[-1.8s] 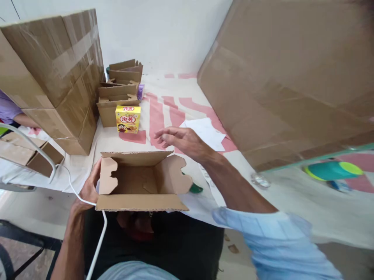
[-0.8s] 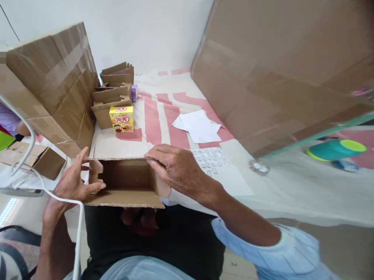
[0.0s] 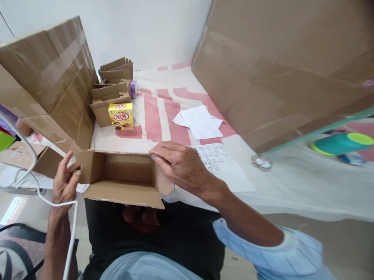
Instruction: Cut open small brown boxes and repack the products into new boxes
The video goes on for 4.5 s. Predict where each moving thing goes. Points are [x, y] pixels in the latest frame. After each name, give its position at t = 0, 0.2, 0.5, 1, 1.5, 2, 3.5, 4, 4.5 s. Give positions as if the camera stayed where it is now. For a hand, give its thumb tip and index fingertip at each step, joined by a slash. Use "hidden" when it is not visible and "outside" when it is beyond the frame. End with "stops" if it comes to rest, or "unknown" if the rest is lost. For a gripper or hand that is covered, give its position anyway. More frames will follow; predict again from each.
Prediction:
open brown cardboard box: [124, 177] [122, 173] [120, 147] [109, 127] [110, 121] [111, 117] [115, 105] [114, 102] [116, 98]
left hand: [81, 170]/[71, 153] [78, 167]/[72, 156] [86, 167]/[83, 167] [122, 150]/[121, 150] [121, 138]/[120, 146] [119, 136]/[119, 145] [122, 121]/[121, 127] [120, 117]/[120, 124] [123, 117]/[123, 122]
right hand: [154, 154]/[150, 161] [154, 151]/[149, 157] [147, 132]/[151, 139] [128, 102]/[128, 107] [174, 163]/[169, 155] [176, 166]/[170, 159] [176, 167]/[172, 158] [176, 167]/[172, 158] [179, 166]/[173, 157]

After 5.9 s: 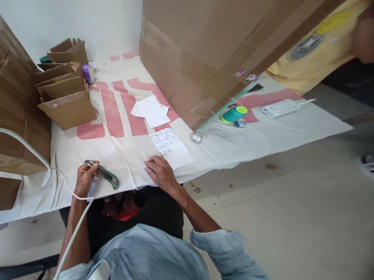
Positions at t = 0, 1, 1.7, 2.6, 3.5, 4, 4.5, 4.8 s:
green utility knife: [103, 173] [103, 175] [103, 174] [101, 182] [80, 189] [91, 186] [139, 156] [145, 160]
left hand: [99, 163]/[98, 163] [99, 165]/[99, 165] [100, 165]/[100, 165] [99, 172]/[97, 172] [76, 178]/[74, 178] [84, 176]/[85, 175] [98, 180]/[89, 170] [97, 182]/[88, 171]
right hand: [147, 168]/[143, 164] [144, 165]/[144, 170] [145, 163]/[141, 163] [138, 195]/[129, 186] [105, 212]/[100, 203] [109, 191]/[101, 185] [142, 161]/[139, 154] [132, 170]/[132, 173]

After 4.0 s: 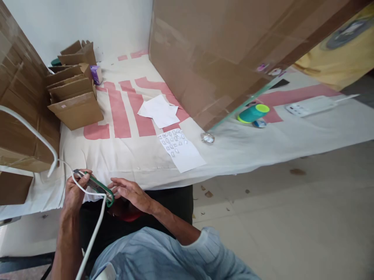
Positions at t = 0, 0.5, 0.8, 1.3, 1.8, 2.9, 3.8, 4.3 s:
green utility knife: [97, 185] [146, 157] [153, 161] stops
left hand: [91, 175]/[91, 174] [104, 179]/[96, 169] [103, 181]/[95, 170] [103, 182]/[95, 170] [103, 181]/[95, 169] [100, 180]/[92, 168] [65, 193]/[57, 188] [60, 187]/[52, 184]
right hand: [115, 191]/[107, 185] [149, 162]/[146, 155] [138, 171]/[138, 173] [142, 168]/[142, 174] [167, 174]/[170, 181] [210, 179]/[214, 187] [128, 181]/[123, 178] [116, 190]/[109, 187]

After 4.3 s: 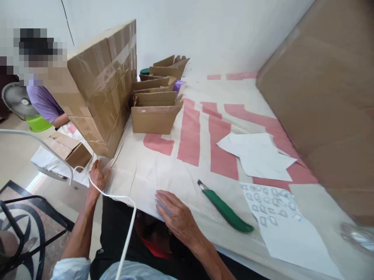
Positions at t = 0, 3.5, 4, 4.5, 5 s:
taped small brown box: [69, 151] [69, 151] [76, 154] [83, 157] [90, 159]
left hand: [107, 168]/[102, 162] [72, 154]/[70, 148] unknown
right hand: [159, 204]/[152, 196] [119, 219]/[116, 198] [166, 203]/[160, 195] [209, 202]/[209, 192] [210, 203]/[210, 193]

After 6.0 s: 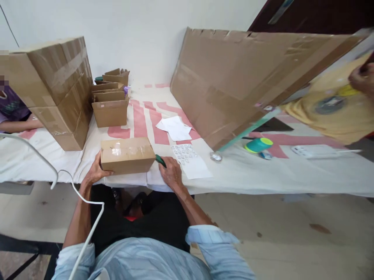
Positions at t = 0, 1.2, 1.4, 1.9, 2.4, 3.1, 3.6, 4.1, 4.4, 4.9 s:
taped small brown box: hidden [133, 156] [128, 158] [120, 164] [119, 164] [119, 164] [119, 165] [126, 161] [121, 160] [112, 159]
small white label: hidden hidden hidden hidden hidden [110, 155] [109, 155] [111, 156] [133, 150] [216, 155]
right hand: [161, 164]/[158, 159] [156, 162]/[153, 161] [157, 151]/[153, 149] [111, 166]/[108, 164] [115, 164]/[115, 163] [116, 167]/[115, 165] [114, 160]/[115, 163] [110, 155]/[119, 158] [135, 148]/[139, 151] [215, 155]/[213, 159]

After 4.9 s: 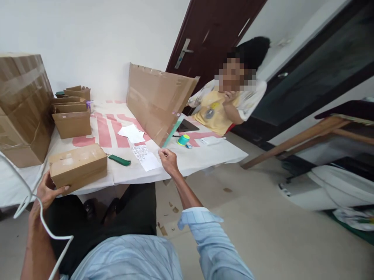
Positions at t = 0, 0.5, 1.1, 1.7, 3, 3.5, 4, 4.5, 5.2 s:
taped small brown box: [79, 167] [78, 166] [79, 167] [79, 169] [94, 164] stops
small white label: [160, 152] [151, 155] [148, 157] [147, 158] hidden hidden hidden hidden hidden
left hand: [73, 184]/[59, 166] [73, 180]/[60, 168] [75, 185]/[59, 167] [76, 185]/[61, 165] [94, 182]/[75, 162] [101, 177]/[79, 160] stops
right hand: [159, 151]/[159, 155] [150, 156]/[149, 158] [149, 157]/[147, 160] [148, 158]/[145, 161] [136, 154]/[135, 153] [88, 168]/[89, 166] [89, 165]/[93, 164] [89, 166]/[91, 165] [89, 167]/[91, 167]

